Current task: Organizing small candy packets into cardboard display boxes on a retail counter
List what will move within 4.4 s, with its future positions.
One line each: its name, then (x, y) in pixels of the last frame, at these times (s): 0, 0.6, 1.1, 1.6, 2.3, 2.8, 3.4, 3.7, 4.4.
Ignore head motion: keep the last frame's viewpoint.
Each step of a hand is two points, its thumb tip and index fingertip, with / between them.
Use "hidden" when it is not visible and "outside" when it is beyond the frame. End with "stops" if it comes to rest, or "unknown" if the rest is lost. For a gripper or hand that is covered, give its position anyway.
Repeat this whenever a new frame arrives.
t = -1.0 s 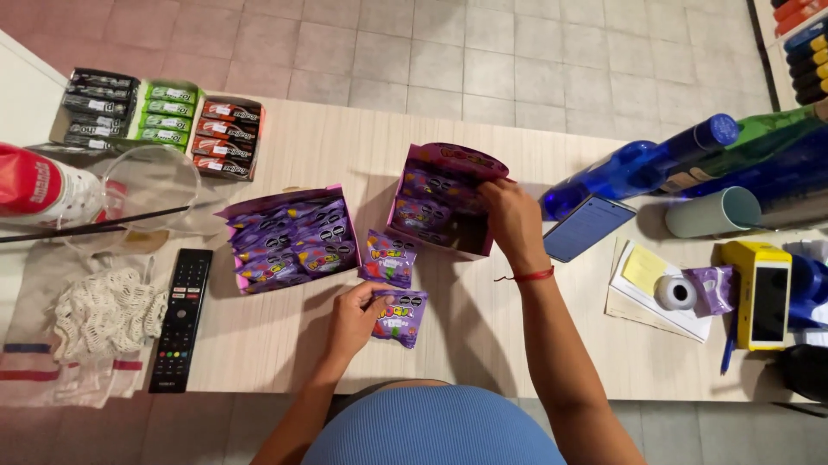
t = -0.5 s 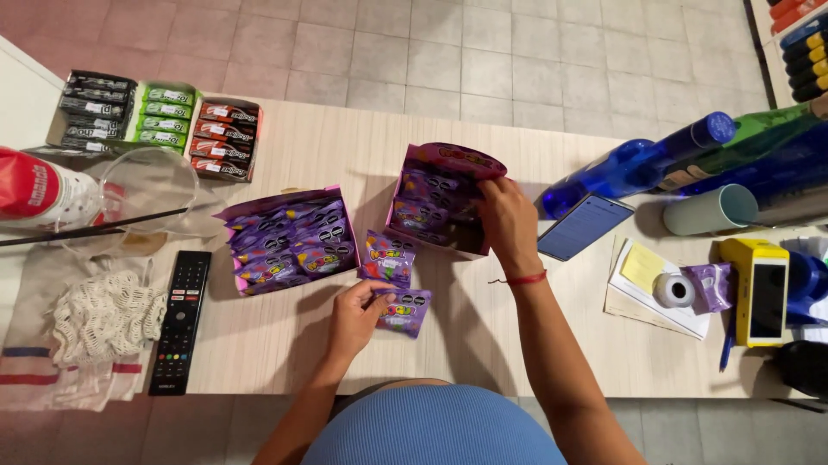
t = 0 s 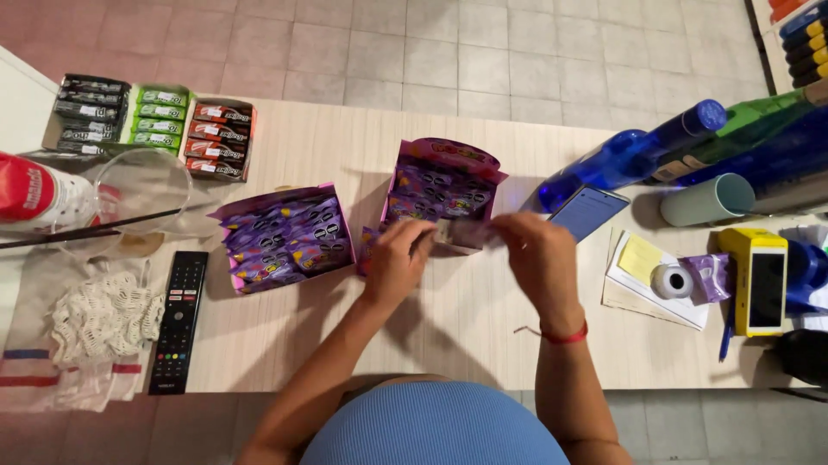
purple candy packet: (463, 234) (455, 199) (453, 209) (459, 212) (459, 212) (459, 212) hidden hidden hidden
purple candy packet: (369, 251) (369, 251) (369, 251) (369, 251) (389, 295) (444, 285) (445, 228) (458, 229) (457, 233)
left hand: (438, 234)/(438, 229) (423, 215)/(426, 217) (443, 239)/(434, 202) (405, 218)/(409, 211) (403, 237)/(403, 237) (415, 240)/(418, 234) (411, 227)/(417, 230) (415, 221)/(419, 219) (412, 233)/(412, 221)
right hand: (501, 229)/(486, 226) (475, 193)/(465, 191) (468, 203)/(469, 200) (399, 278)/(397, 267) (395, 285)/(396, 272) (459, 289)/(453, 277) (453, 219)/(449, 222) (464, 228)/(464, 226) (520, 221)/(570, 205)

